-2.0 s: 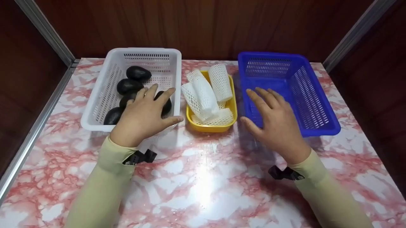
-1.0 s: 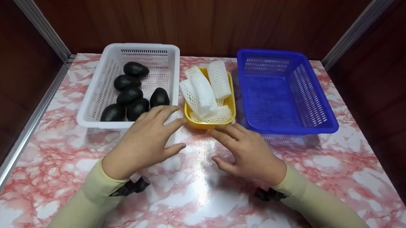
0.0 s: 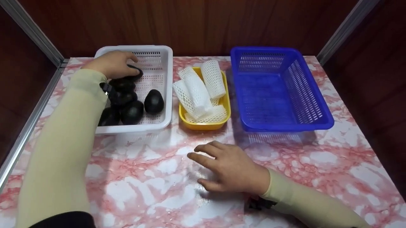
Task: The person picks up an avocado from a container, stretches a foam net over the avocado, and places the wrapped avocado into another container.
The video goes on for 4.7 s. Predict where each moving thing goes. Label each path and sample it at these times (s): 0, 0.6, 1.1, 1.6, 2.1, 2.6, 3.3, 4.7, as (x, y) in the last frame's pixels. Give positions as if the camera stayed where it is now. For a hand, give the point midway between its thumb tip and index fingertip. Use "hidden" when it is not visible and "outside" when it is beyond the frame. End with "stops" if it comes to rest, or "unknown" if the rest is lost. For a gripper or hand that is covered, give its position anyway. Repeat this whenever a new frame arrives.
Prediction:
dark avocado: (133, 72) (134, 72) (136, 72) (135, 72) (134, 68) (145, 47) (205, 120) (217, 155)
left hand: (142, 65) (137, 71) (137, 70) (136, 69) (135, 65) (150, 45) (210, 115) (224, 152)
right hand: (196, 167) (195, 184) (212, 173) (217, 166) (219, 164) (219, 164) (223, 161) (235, 157)

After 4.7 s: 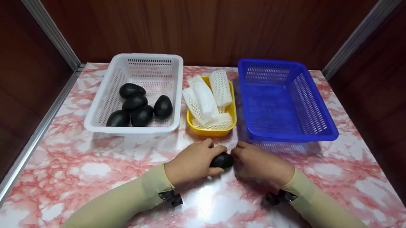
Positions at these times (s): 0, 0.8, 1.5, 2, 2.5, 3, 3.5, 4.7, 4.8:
left hand: (229, 158) (228, 155) (226, 156) (228, 152) (215, 116) (213, 107) (211, 107) (186, 161) (189, 158)

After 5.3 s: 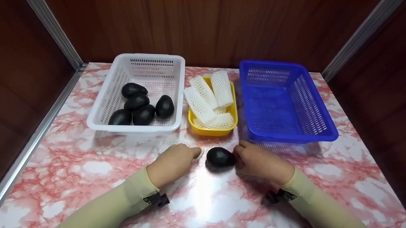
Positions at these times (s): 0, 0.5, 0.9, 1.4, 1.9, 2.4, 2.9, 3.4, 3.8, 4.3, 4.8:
dark avocado: (220, 158) (220, 158) (220, 158) (220, 158) (220, 158) (220, 158) (220, 157) (217, 148) (205, 150) (203, 153) (204, 154)
white foam net sleeve: hidden hidden hidden (198, 155) (196, 157) (193, 158) (195, 157) (196, 157) (192, 161) (194, 167) (194, 164)
right hand: (241, 163) (241, 164) (240, 164) (241, 163) (241, 163) (237, 158) (221, 155) (217, 147) (207, 149) stops

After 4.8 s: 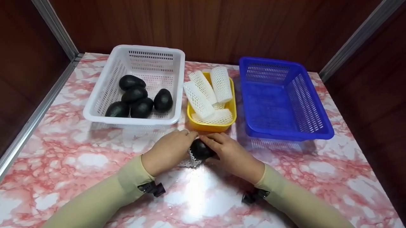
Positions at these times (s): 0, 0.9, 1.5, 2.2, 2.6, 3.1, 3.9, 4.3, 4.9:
dark avocado: (202, 149) (206, 148) (206, 147) (205, 148) (204, 149) (204, 147) (204, 152) (205, 157) (224, 140)
white foam net sleeve: (192, 158) (198, 152) (200, 150) (202, 150) (202, 150) (204, 148) (202, 156) (203, 161) (220, 141)
left hand: (198, 143) (203, 144) (207, 148) (212, 146) (209, 152) (210, 146) (213, 151) (216, 151) (206, 164)
right hand: (206, 147) (211, 146) (212, 146) (213, 146) (213, 146) (214, 144) (209, 159) (205, 159) (221, 139)

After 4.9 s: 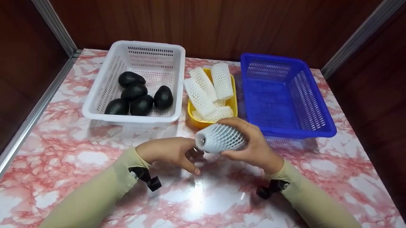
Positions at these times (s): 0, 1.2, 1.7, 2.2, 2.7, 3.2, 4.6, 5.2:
dark avocado: (225, 138) (228, 126) (225, 133) (213, 151) (230, 132) (264, 67) (255, 85) (257, 85)
white foam net sleeve: (221, 139) (227, 126) (223, 133) (211, 151) (227, 133) (260, 67) (255, 85) (257, 85)
right hand: (222, 137) (232, 116) (226, 130) (217, 150) (232, 128) (264, 68) (259, 70) (230, 107)

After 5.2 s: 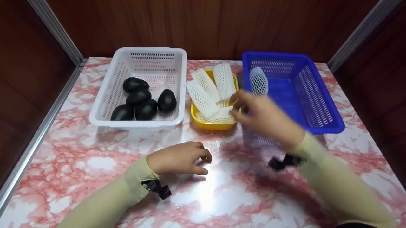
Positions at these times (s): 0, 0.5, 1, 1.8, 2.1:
left hand: (211, 166) (211, 166) (212, 166) (186, 88) (158, 66)
right hand: (233, 108) (223, 156) (226, 166) stops

